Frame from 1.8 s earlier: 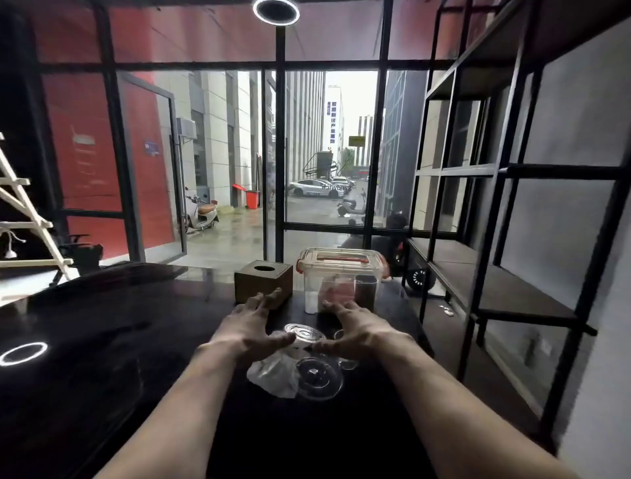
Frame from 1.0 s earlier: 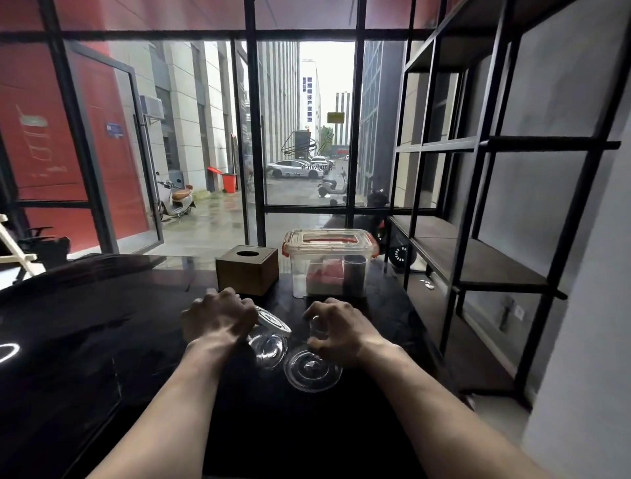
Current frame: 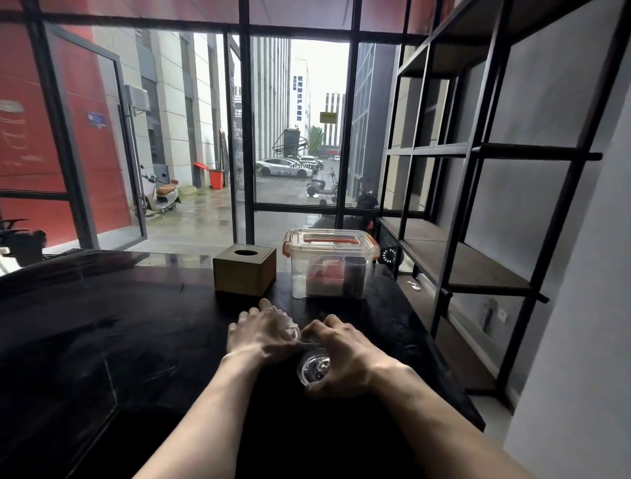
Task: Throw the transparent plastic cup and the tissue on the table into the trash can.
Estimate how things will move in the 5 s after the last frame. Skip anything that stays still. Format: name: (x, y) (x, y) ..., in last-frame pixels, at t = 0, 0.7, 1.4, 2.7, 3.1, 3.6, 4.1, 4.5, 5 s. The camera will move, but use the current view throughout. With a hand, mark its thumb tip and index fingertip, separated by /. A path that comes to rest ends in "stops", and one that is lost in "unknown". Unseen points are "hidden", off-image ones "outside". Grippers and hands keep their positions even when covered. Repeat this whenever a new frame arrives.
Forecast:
crumpled white tissue: (285, 324) (270, 316) (278, 311) (514, 345) (454, 412) outside outside hidden hidden
clear plastic cup with white-rimmed top: (290, 336) (277, 329) (283, 324) (520, 352) (463, 416) outside outside hidden hidden
small clear plastic cup: (315, 358) (325, 358) (342, 333) (568, 356) (498, 416) outside outside hidden hidden
round clear plastic lid: (313, 369) (321, 369) (338, 346) (566, 368) (498, 424) outside outside hidden hidden
left hand: (308, 336)/(268, 314) (292, 337)/(255, 307) (300, 333)/(264, 301) (534, 363)/(488, 335) (475, 423)/(439, 408) outside outside outside (476, 446)/(441, 424)
right hand: (306, 391)/(302, 331) (318, 392)/(307, 326) (330, 363)/(320, 305) (562, 381)/(535, 332) (498, 436)/(476, 395) outside/(435, 472) outside outside (475, 461)/(464, 437)

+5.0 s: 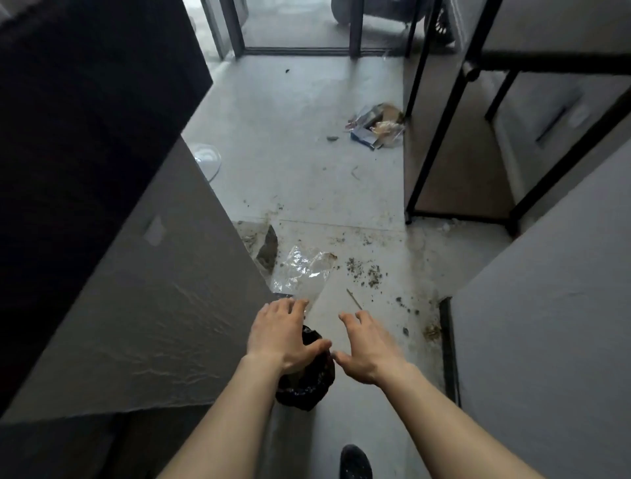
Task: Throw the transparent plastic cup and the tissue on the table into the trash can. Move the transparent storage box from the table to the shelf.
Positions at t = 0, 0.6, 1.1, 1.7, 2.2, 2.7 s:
left hand: (332, 339)/(307, 296) outside/(201, 431) unknown
right hand: (332, 350)/(342, 312) outside/(361, 431) unknown

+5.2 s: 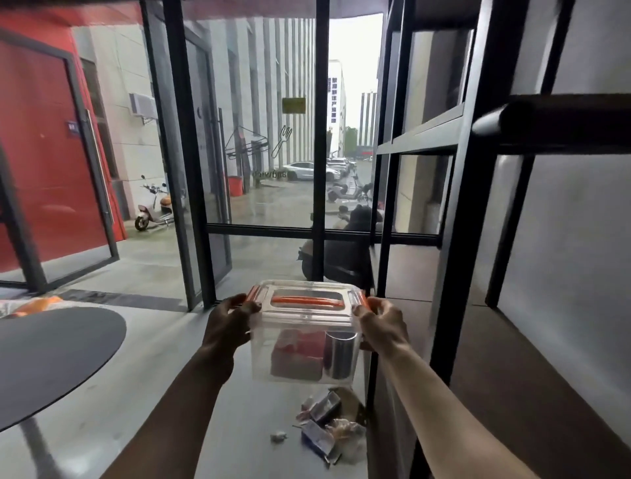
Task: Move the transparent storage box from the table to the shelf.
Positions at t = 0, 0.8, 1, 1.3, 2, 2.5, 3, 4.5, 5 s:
transparent storage box with orange handle: (306, 331) (310, 247) (334, 243) (383, 241) (435, 289) (435, 331) (437, 344) (358, 300) hidden
left hand: (258, 303)/(249, 295) (288, 235)/(287, 233) (316, 232)/(317, 230) (370, 228)/(372, 228) (439, 287)/(446, 286) (433, 332)/(444, 330) (430, 347)/(441, 343) (315, 342)/(349, 341) (162, 399)/(168, 435)
right hand: (353, 302)/(363, 297) (334, 236)/(342, 238) (359, 235)/(366, 236) (411, 238)/(418, 241) (469, 306)/(474, 316) (458, 364)/(477, 378) (452, 378)/(472, 400) (304, 376)/(323, 389) (85, 426)/(40, 466)

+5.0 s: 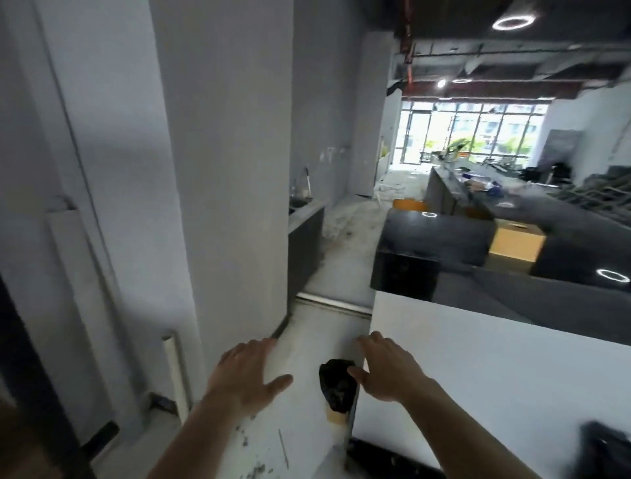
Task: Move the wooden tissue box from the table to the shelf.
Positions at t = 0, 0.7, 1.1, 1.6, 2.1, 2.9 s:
wooden tissue box: (517, 241) (517, 241) (517, 241) (517, 241) (516, 237) (447, 225)
left hand: (291, 372)/(276, 333) (486, 324)/(463, 293) (508, 256)/(483, 241) (503, 221)/(480, 220) (506, 222)/(495, 226) (439, 216)/(429, 215)
right hand: (349, 365)/(356, 340) (540, 343)/(552, 322) (561, 268)/(572, 256) (557, 229)/(563, 236) (533, 226)/(536, 234) (460, 214)/(459, 217)

